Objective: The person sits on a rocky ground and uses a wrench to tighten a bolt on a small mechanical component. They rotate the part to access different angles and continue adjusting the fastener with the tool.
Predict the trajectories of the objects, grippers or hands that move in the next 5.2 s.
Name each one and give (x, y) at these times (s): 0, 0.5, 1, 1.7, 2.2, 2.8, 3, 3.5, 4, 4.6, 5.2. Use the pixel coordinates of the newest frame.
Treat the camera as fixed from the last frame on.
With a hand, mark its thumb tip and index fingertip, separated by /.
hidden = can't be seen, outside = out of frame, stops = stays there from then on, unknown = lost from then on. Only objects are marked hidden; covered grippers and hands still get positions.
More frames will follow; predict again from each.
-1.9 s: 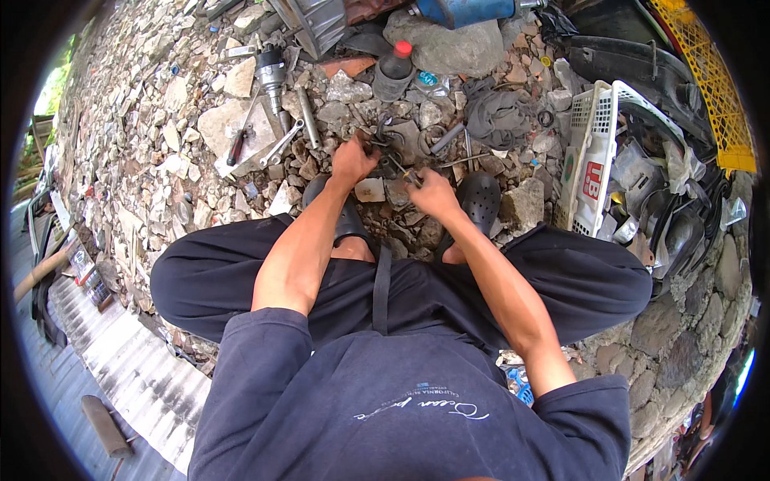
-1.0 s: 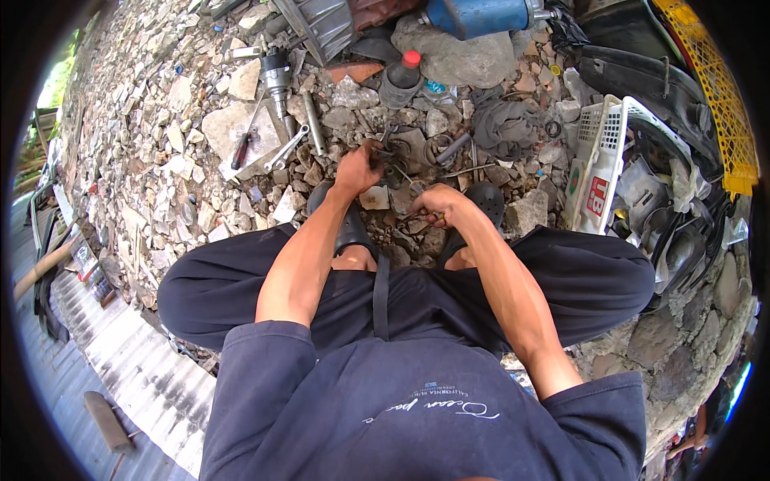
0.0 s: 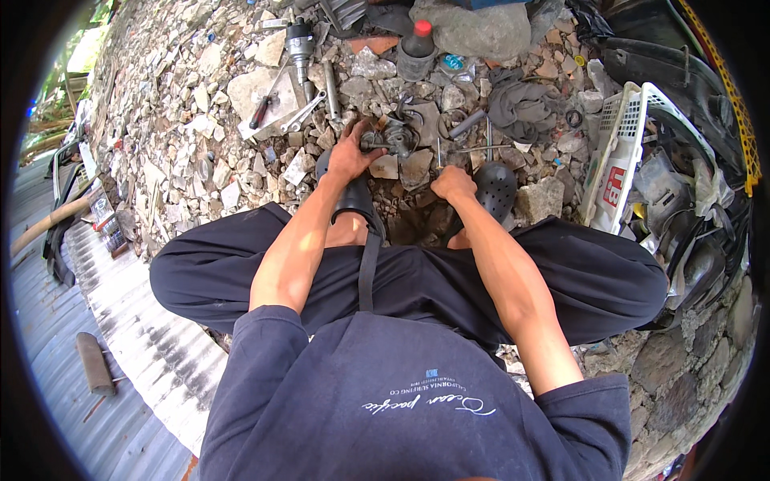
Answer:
small grey metal mechanical component: (390, 138) (385, 136) (377, 143) (379, 141) (379, 140) (373, 137) stops
yellow-handled screwdriver: (439, 165) (422, 173) stops
left hand: (385, 153)/(367, 119) (369, 152)/(365, 124) (365, 153)/(367, 122) (365, 144)/(369, 116) (367, 145)/(366, 117) stops
right hand: (439, 184)/(446, 180) (432, 150)/(435, 145) (418, 130)/(404, 122) (424, 124)/(426, 114) (393, 126)/(396, 121) (388, 134)/(385, 130) stops

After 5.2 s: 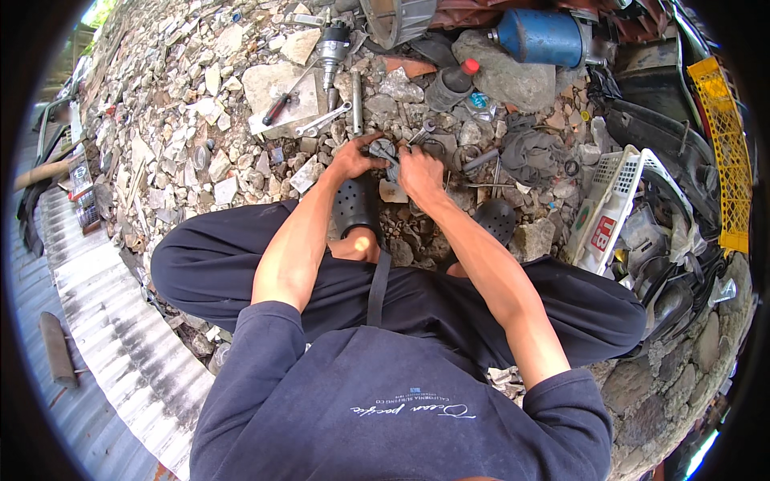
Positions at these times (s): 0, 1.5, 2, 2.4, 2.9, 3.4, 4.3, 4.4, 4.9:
small grey metal mechanical component: (386, 154) (386, 154) (397, 162) (405, 164) stops
yellow-handled screwdriver: (448, 201) (448, 201) (448, 201) (456, 186) (436, 171) (435, 173) (432, 173) (432, 173) (422, 171)
left hand: (385, 167)/(381, 134) (386, 167)/(381, 134) (387, 165)/(388, 129) (398, 158)/(401, 152) (395, 156)/(400, 150) stops
right hand: (402, 160)/(406, 154) (405, 162)/(406, 156) (436, 204)/(453, 208) (441, 199)/(456, 196) (439, 187)/(447, 173) (433, 193)/(437, 173) (430, 188)/(437, 173) (430, 188)/(437, 174) (425, 180)/(432, 175)

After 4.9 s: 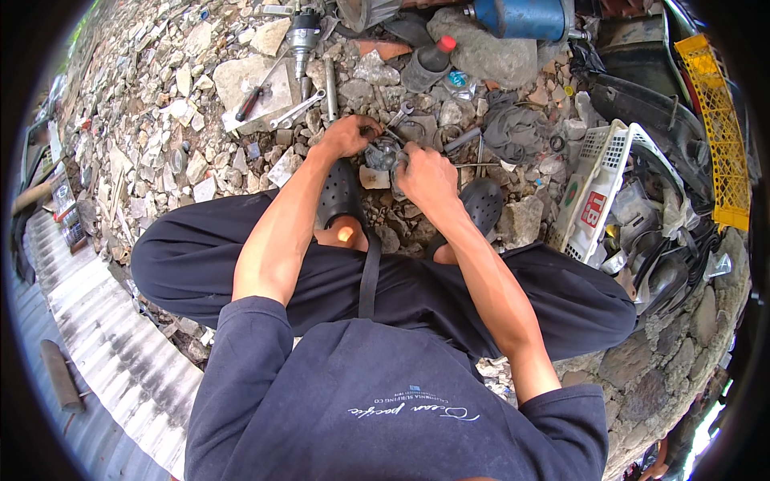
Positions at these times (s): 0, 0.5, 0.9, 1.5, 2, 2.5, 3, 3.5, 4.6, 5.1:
yellow-handled screwdriver: (398, 156) (392, 138) (383, 141) (389, 137) (383, 136) (380, 138) (378, 136) hidden hidden hidden
right hand: (406, 164)/(413, 158) (399, 159)/(408, 143) (399, 163)/(403, 145) (398, 152)/(413, 137) (399, 147)/(417, 130) (378, 147)/(410, 132) (386, 153)/(392, 135) (383, 151)/(392, 139) (378, 151)/(391, 128) (389, 135)/(391, 115)

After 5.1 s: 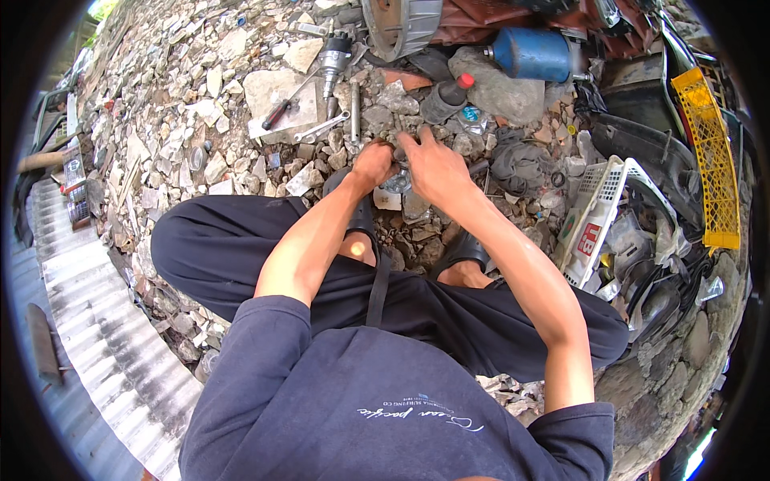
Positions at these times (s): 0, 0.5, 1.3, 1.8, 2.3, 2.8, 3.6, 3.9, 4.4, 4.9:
small grey metal mechanical component: (396, 176) (395, 176) (392, 179) (393, 180) (393, 178) (393, 180) (395, 176) (392, 174) (392, 173) (382, 167)
yellow-handled screwdriver: hidden hidden hidden hidden hidden (391, 149) (398, 141) (396, 138) (399, 136) (389, 162)
left hand: (395, 165)/(390, 157) (394, 167)/(391, 157) (397, 165)/(393, 156) (397, 165)/(391, 159) (395, 167)/(391, 158) (389, 167)/(390, 156) (392, 165)/(393, 158) (389, 164)/(390, 154) (383, 159)/(390, 153) (381, 146)/(372, 138)
right hand: (409, 158)/(413, 140) (412, 155)/(417, 140) (404, 155)/(405, 145) (398, 158)/(407, 145) (411, 154)/(412, 143) (391, 155)/(406, 148) (408, 147)/(412, 145) (392, 143)/(414, 140) (412, 148)/(412, 146) (403, 172)/(406, 166)

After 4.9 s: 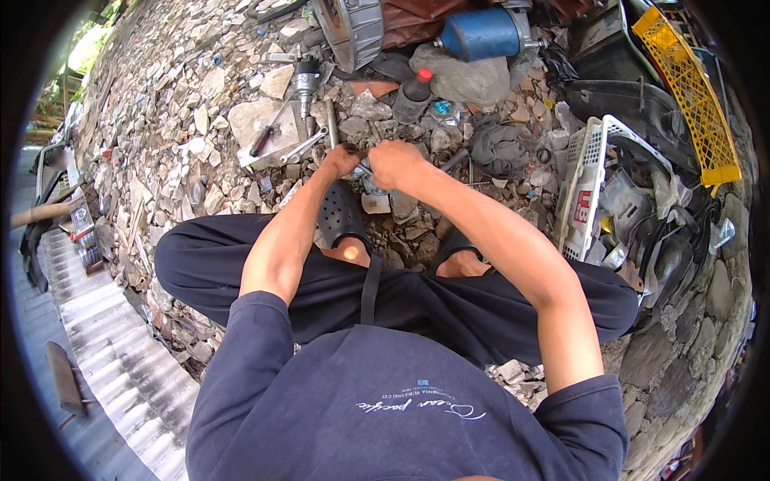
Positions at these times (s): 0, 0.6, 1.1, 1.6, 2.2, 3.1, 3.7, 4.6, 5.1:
small grey metal mechanical component: (368, 176) (383, 180) (389, 185) (382, 175) stops
yellow-handled screwdriver: (367, 167) (395, 187) (407, 200) (406, 192) (402, 179) stops
left hand: (363, 155)/(355, 149) (369, 189)/(373, 169) (380, 196)/(378, 178) (377, 188)/(371, 169) (375, 178)/(370, 166) (375, 178)/(367, 166) (377, 177)/(369, 163) (376, 178)/(364, 163) (369, 179)/(365, 161)
right hand: (381, 174)/(385, 168) (396, 200)/(403, 193) (414, 212)/(414, 194) (414, 204)/(418, 189) (407, 190)/(409, 179) (407, 197)/(408, 184) (405, 180)/(404, 183) (403, 186)/(405, 185) (403, 187)/(407, 179)

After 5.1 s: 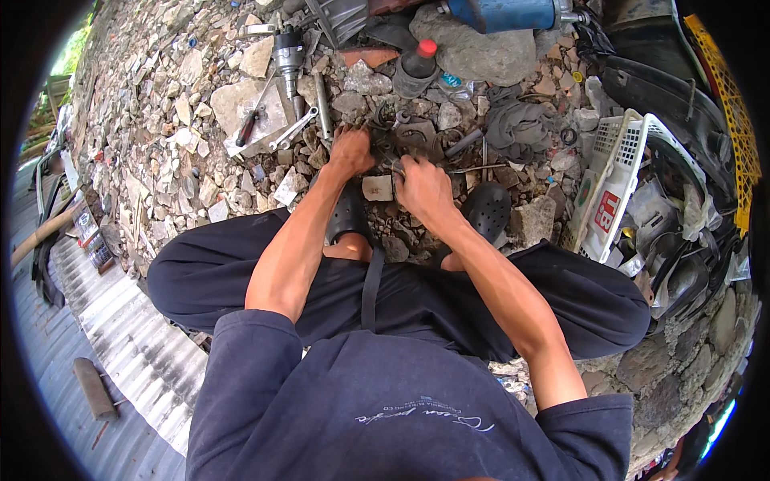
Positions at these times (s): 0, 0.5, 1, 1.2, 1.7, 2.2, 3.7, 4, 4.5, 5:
right hand: (403, 177)/(409, 167) (403, 172)/(405, 166) (403, 164)/(405, 169) (408, 171)/(412, 163) (404, 168)/(404, 174) (409, 167)/(410, 171) (401, 166)/(404, 171) (411, 179)/(412, 166) (412, 172)/(415, 158) (409, 160)/(410, 163)

